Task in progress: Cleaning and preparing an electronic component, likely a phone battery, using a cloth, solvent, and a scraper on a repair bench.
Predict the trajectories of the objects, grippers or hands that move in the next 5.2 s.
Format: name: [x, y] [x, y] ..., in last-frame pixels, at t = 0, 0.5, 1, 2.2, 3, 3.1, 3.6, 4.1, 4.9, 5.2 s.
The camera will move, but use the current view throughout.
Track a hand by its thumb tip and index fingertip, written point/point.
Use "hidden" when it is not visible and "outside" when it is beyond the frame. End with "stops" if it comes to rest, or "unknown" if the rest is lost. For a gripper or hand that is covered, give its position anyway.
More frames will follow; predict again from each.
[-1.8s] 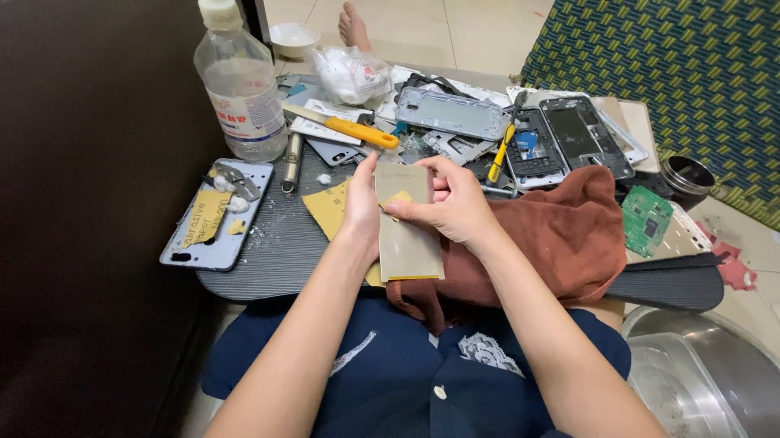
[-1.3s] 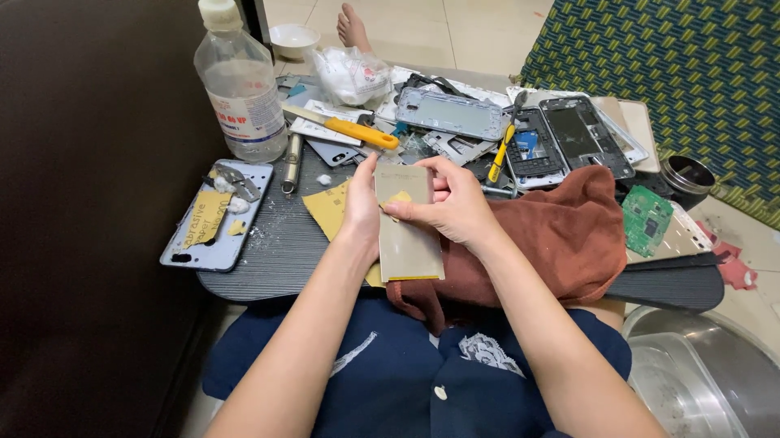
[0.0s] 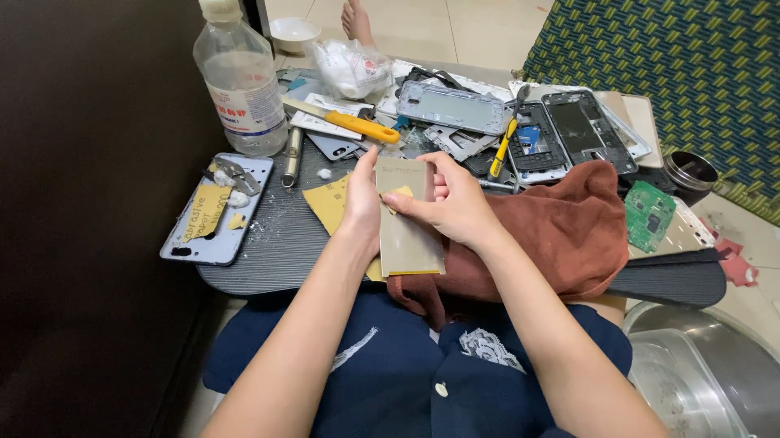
small yellow and black sandpaper scrap: [401, 195] [402, 195] [404, 195] [397, 218] [399, 211] [398, 214] [399, 218] [400, 217] [417, 187] [409, 195]
right hand: [383, 203]/[408, 166] [384, 201]/[409, 165] [387, 204]/[411, 165] [383, 231]/[407, 164] [385, 222]/[409, 163] [386, 226]/[408, 165] [386, 232]/[407, 163] [391, 232]/[411, 165] [400, 190]/[413, 166] [395, 203]/[415, 166]

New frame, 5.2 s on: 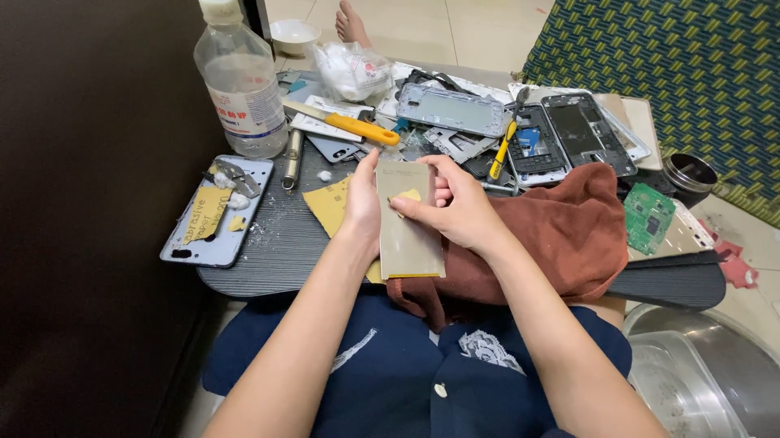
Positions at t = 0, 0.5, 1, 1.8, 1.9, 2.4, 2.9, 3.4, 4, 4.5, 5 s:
small yellow and black sandpaper scrap: [408, 197] [404, 202] [398, 213] [434, 183] [432, 184] [401, 210] [417, 191] [417, 209] [406, 204] [403, 212] [406, 210]
right hand: [394, 205]/[413, 168] [389, 212]/[411, 169] [386, 227]/[409, 168] [418, 179]/[413, 167] [418, 183]/[417, 167] [392, 221]/[412, 171] [398, 200]/[412, 165] [403, 222]/[413, 168] [393, 216]/[412, 167] [394, 224]/[415, 168] [394, 223]/[414, 169]

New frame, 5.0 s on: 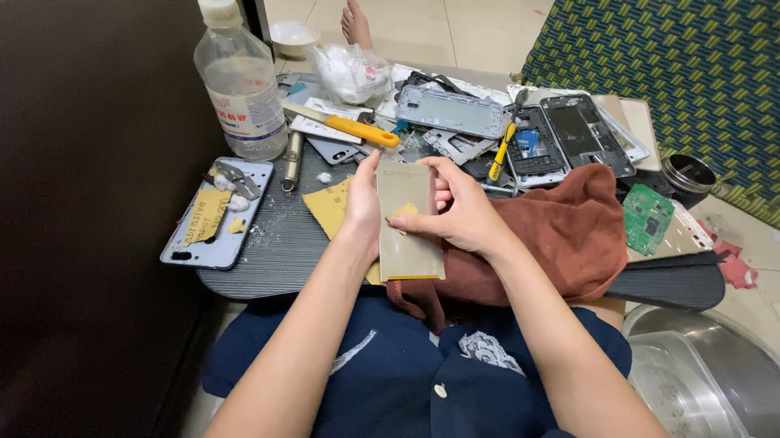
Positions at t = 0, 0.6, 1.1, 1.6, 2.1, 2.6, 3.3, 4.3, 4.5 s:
small yellow and black sandpaper scrap: [405, 212] [406, 209] [401, 226] [402, 221] [421, 189] [434, 190] [456, 178] [225, 164] [198, 217]
left hand: [370, 150]/[408, 161] [371, 151]/[407, 163] [377, 144]/[422, 158] [368, 151]/[406, 161] [373, 147]/[408, 158] [373, 152]/[409, 164] [382, 151]/[428, 166] [367, 147]/[413, 161] [371, 143]/[420, 159]
right hand: [393, 224]/[413, 170] [392, 220]/[412, 168] [393, 241]/[410, 169] [391, 237]/[410, 169] [410, 194]/[412, 167] [417, 191]/[414, 166] [446, 172]/[443, 163] [242, 164]/[221, 171] [245, 201]/[213, 167]

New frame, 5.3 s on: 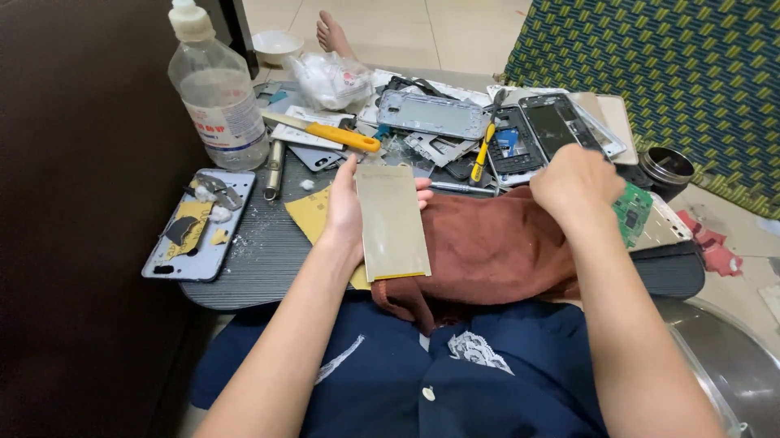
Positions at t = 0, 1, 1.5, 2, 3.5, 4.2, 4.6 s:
flat silver panel with yellow edge: [391, 223] [373, 224] [378, 236] [372, 235] [378, 222] [393, 195] [409, 192]
reddish-brown cloth: [500, 249] [426, 246] [424, 263] [420, 261] [419, 263] [446, 246] [436, 271]
left hand: [352, 153]/[406, 166] [346, 154]/[380, 154] [348, 152]/[385, 148] [350, 151]/[384, 145] [336, 162]/[383, 151] [307, 137]/[369, 118] [350, 132]/[379, 112]
right hand: [543, 173]/[567, 178] [366, 149]/[381, 163] [346, 179]/[369, 198] [355, 196]/[352, 162] [398, 229]/[365, 231] [474, 172]/[465, 145] [419, 181]/[411, 176]

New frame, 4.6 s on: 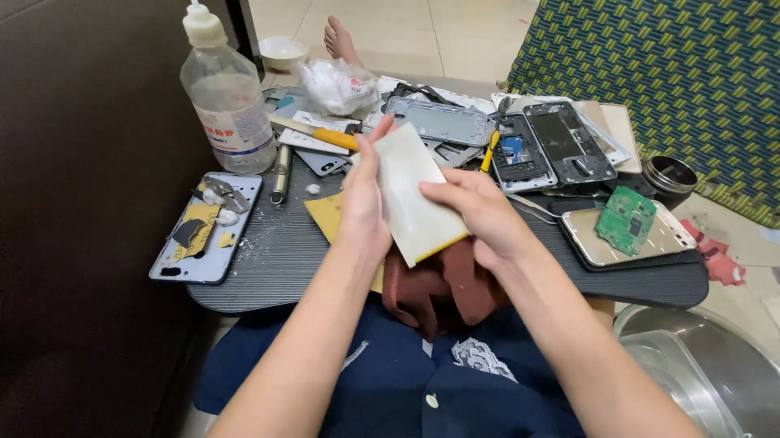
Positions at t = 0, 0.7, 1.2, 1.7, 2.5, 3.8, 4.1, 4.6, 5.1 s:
flat silver panel with yellow edge: [414, 195] [403, 201] [401, 219] [401, 234] [421, 227] stops
reddish-brown cloth: [441, 274] [493, 272] stops
metal tweezers: [535, 208] hidden hidden [523, 201] [521, 187] [516, 162] [528, 136] [509, 182] [500, 184]
clear plastic bag of cotton wool: [338, 86] [338, 86] [338, 86] [338, 86] [338, 86] [347, 74] [413, 120] [414, 176] [425, 163]
left hand: [357, 135]/[386, 116] [333, 150]/[376, 132] [285, 141]/[355, 118] [469, 300]/[452, 219] [476, 279]/[453, 205] [342, 103]/[336, 66] [393, 146]/[392, 118] [444, 207]/[414, 120] [431, 198]/[408, 133]
right hand: [425, 184]/[416, 179] [508, 165]/[522, 146] [450, 208]/[443, 200] [535, 207]/[536, 203] [521, 192]/[523, 184] [469, 171]/[457, 177] [509, 142]/[500, 163] [492, 188]/[495, 188] [488, 190]/[481, 187]

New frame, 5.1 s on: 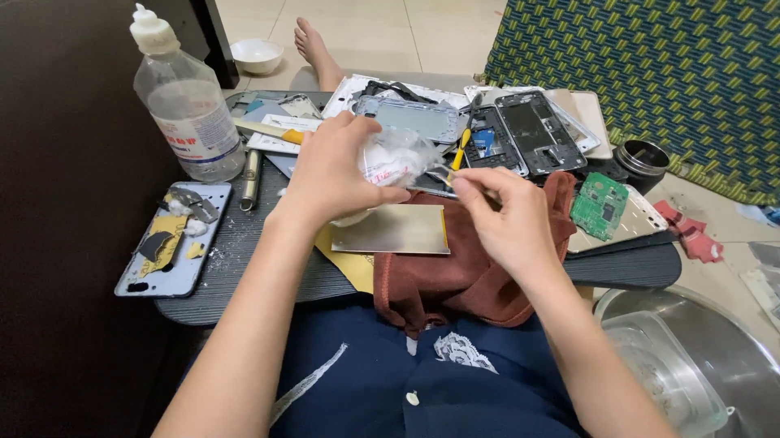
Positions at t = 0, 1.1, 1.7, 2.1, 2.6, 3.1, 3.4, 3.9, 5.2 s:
metal tweezers: [456, 180] [452, 191] [432, 192] [442, 191] [460, 175] [423, 189] [435, 185] [460, 158] [476, 152]
clear plastic bag of cotton wool: [390, 162] [378, 186] [379, 186] [378, 184] [374, 187] [376, 186] [375, 188] [370, 194] [347, 82]
small white cotton tuft: hidden hidden hidden hidden [413, 180] [404, 180] [407, 184] [434, 157] [462, 142]
left hand: [403, 196]/[376, 132] [401, 202]/[386, 159] [403, 204]/[386, 161] [405, 203]/[382, 157] [400, 200]/[377, 158] [401, 203]/[379, 159] [398, 203]/[380, 160] [395, 206]/[381, 166] [448, 136]/[452, 114]
right hand: [458, 185]/[451, 182] [466, 193]/[470, 200] [440, 192]/[446, 201] [453, 188]/[452, 199] [478, 180]/[473, 191] [427, 193]/[431, 195] [446, 184]/[443, 188] [464, 171]/[456, 184] [485, 153]/[480, 175]

